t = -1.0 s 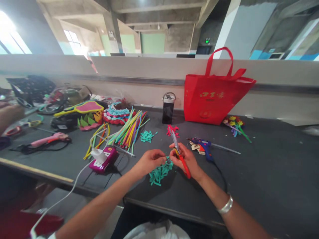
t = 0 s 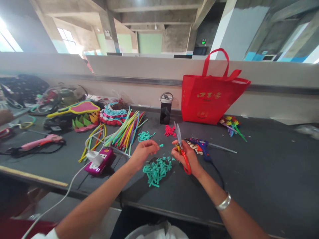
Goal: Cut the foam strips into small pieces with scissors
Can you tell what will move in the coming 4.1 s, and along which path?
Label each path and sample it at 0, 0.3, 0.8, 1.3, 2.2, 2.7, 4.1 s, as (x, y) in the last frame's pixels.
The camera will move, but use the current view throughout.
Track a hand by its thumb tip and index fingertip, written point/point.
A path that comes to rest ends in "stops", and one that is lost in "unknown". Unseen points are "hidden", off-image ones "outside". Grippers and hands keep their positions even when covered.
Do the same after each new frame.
scissors with red and yellow handles: (181, 149) (183, 149) (185, 147) (175, 151) (173, 151) (176, 148) (182, 149)
short teal strip piece: (161, 145) (171, 147) (173, 149) (160, 134) (164, 141) (163, 137) (170, 150)
left hand: (159, 148)/(159, 150) (169, 150)/(169, 151) (171, 152)/(170, 153) (161, 138)/(161, 139) (166, 142)/(165, 144) (163, 141)/(163, 144) (171, 152)/(169, 152)
right hand: (172, 152)/(174, 145) (174, 150)/(176, 141) (177, 148)/(179, 141) (172, 150)/(173, 143) (175, 154)/(171, 145) (175, 149)/(175, 142) (174, 148)/(175, 142)

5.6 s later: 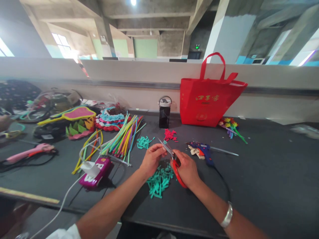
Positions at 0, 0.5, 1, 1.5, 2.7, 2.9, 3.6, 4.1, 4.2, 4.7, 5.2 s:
scissors with red and yellow handles: (174, 159) (174, 159) (173, 159) (177, 156) (182, 155) (177, 157) (173, 157) stops
short teal strip piece: (165, 144) (165, 145) (166, 145) (166, 148) (173, 157) (166, 145) (163, 145) hidden hidden hidden hidden
left hand: (166, 149)/(165, 149) (167, 150)/(166, 150) (168, 152)/(167, 151) (166, 151)/(166, 152) (174, 159)/(172, 159) (167, 150)/(166, 149) (165, 148)/(163, 147) (165, 147)/(164, 148) stops
right hand: (174, 160)/(171, 152) (174, 160)/(170, 153) (174, 161)/(171, 152) (175, 157)/(174, 150) (178, 155)/(177, 147) (175, 157)/(175, 148) (176, 160)/(172, 151) (176, 159)/(173, 150) (176, 159)/(173, 150) (175, 160)/(171, 152) (175, 161)/(171, 152)

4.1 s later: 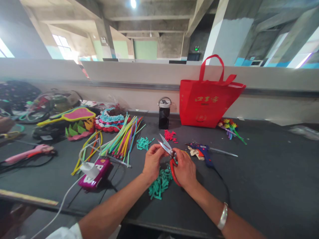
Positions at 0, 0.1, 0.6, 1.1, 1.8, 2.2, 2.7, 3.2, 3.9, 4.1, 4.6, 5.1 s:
scissors with red and yellow handles: (172, 157) (172, 157) (172, 158) (173, 158) (173, 159) (173, 158) (173, 158) (180, 155) (184, 153) (184, 154) (177, 156) (172, 159)
short teal strip piece: hidden hidden hidden hidden hidden hidden hidden (167, 148) (173, 157) (173, 158) (165, 145) (166, 146)
left hand: (165, 148)/(163, 149) (166, 149)/(164, 149) (166, 149)/(164, 149) (167, 150)/(165, 150) (169, 152)/(167, 152) (169, 152)/(167, 153) (169, 152)/(168, 153) (168, 151)/(167, 153) (170, 154)/(171, 154) (172, 159)/(172, 158) (164, 149)/(164, 149) (166, 149)/(165, 150)
right hand: (176, 160)/(173, 151) (176, 160)/(173, 151) (175, 161)/(171, 153) (175, 162)/(171, 153) (175, 162)/(171, 153) (175, 161)/(171, 151) (174, 162)/(171, 154) (176, 156)/(176, 149) (177, 155)/(179, 146) (177, 155)/(178, 147) (172, 156)/(174, 150) (172, 162)/(170, 152)

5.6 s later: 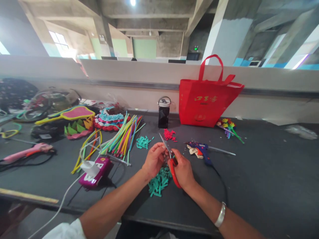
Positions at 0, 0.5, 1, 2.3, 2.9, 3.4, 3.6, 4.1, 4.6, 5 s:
scissors with red and yellow handles: (171, 158) (175, 154) (179, 160) (196, 174) (196, 174) (196, 174) (196, 174) (196, 174) (196, 174) (190, 172)
short teal strip piece: (165, 144) (163, 143) (158, 142) hidden hidden hidden hidden hidden hidden hidden
left hand: (165, 147)/(166, 148) (163, 146)/(163, 148) (158, 145)/(158, 146) (147, 140)/(146, 140) (148, 140)/(147, 138) (172, 161)/(173, 148) (171, 164)/(173, 146) (173, 163)/(175, 151) (165, 147)/(166, 147) (165, 151)/(165, 150)
right hand: (171, 160)/(169, 151) (171, 155)/(172, 150) (178, 160)/(179, 157) (190, 176)/(184, 160) (190, 175)/(184, 161) (176, 172)/(168, 162) (175, 170)/(166, 160) (173, 173)/(163, 160) (183, 174)/(179, 162) (196, 179)/(191, 167)

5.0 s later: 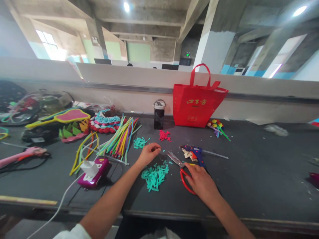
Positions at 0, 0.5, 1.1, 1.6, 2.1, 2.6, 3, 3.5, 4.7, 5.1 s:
scissors with red and yellow handles: (183, 167) (188, 171) (191, 160) (177, 150) (177, 155) (176, 156) (181, 151) (178, 154) (172, 156) (173, 156)
short teal strip piece: hidden hidden hidden (167, 159) (169, 161) (171, 158) (173, 158) (172, 159) (162, 146) (161, 146)
left hand: (161, 150)/(161, 150) (164, 161)/(164, 160) (165, 173)/(170, 171) (164, 161)/(165, 160) (166, 164)/(166, 162) (172, 163)/(171, 166) (169, 166)/(171, 162) (167, 156)/(167, 157) (164, 151)/(162, 147) (164, 152)/(163, 150)
right hand: (190, 175)/(185, 164) (188, 176)/(192, 166) (193, 165)/(186, 161) (172, 157)/(173, 146) (173, 159)/(173, 149) (173, 161)/(172, 150) (177, 156)/(177, 146) (176, 159)/(175, 148) (170, 162)/(172, 151) (169, 162)/(172, 151)

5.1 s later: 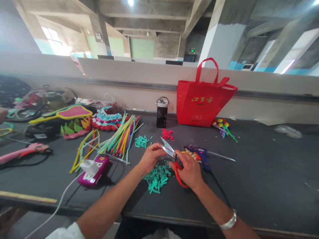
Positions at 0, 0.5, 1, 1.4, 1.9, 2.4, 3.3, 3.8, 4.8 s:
scissors with red and yellow handles: (176, 158) (176, 158) (176, 160) (175, 160) (178, 157) (175, 159) (176, 160) (181, 156) (196, 149)
short teal strip piece: (163, 146) hidden hidden hidden (165, 145) (165, 146) (167, 149) (169, 151) (183, 152)
left hand: (167, 153)/(165, 150) (168, 153)/(166, 151) (168, 153)/(166, 151) (168, 154)/(167, 153) (167, 150)/(165, 148) (167, 152)/(167, 151) (168, 153)/(166, 152) (171, 155)/(169, 154) (164, 140)/(166, 143)
right hand: (171, 163)/(175, 152) (171, 163)/(174, 152) (170, 164)/(173, 152) (170, 163)/(173, 153) (173, 160)/(177, 151) (171, 163)/(174, 152) (170, 164)/(173, 154) (176, 158)/(179, 150) (188, 150)/(192, 144)

